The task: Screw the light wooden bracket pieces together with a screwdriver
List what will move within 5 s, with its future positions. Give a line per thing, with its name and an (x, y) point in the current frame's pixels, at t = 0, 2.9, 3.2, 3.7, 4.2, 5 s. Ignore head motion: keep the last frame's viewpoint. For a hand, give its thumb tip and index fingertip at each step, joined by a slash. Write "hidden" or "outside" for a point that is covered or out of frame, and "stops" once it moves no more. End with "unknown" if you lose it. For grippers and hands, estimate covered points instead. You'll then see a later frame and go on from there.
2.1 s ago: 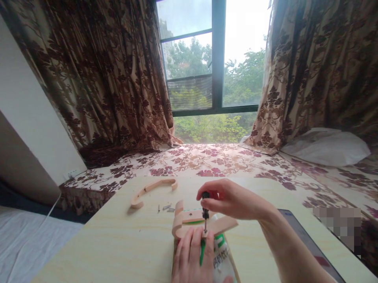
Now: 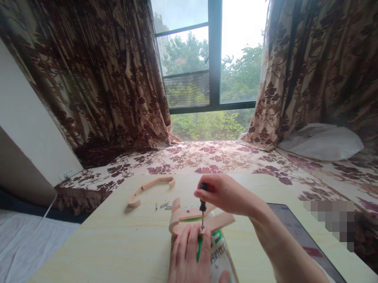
left hand: (217, 266)/(206, 232) (218, 260)/(207, 231) (226, 267)/(207, 231) (219, 265)/(207, 231) (211, 265)/(207, 232) (212, 264)/(207, 231)
right hand: (197, 194)/(202, 198) (205, 201)/(199, 204) (200, 196)/(205, 198) (200, 198)/(202, 199) (203, 202)/(197, 201) (200, 199)/(201, 200)

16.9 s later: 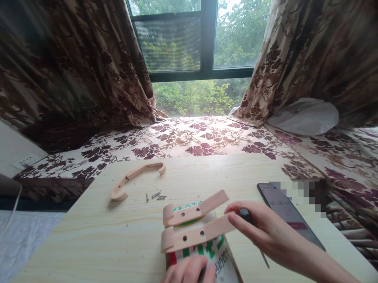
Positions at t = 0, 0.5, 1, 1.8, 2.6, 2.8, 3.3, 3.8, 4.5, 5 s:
black-handled screwdriver: (251, 228) (242, 216) (225, 217) (206, 219) (203, 230) (201, 223) (204, 222) (204, 221) (204, 225) (205, 235)
right hand: (230, 216)/(227, 223) (228, 213)/(233, 225) (208, 212)/(217, 219) (192, 217)/(206, 217) (186, 213)/(198, 215) (189, 201)/(201, 206) (199, 212)/(210, 214) (199, 214)/(210, 213) (201, 220)/(210, 221) (204, 223)/(213, 227)

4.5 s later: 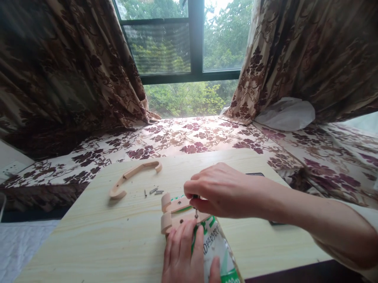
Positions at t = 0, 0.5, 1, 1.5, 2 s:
black-handled screwdriver: (196, 204) (197, 212) stops

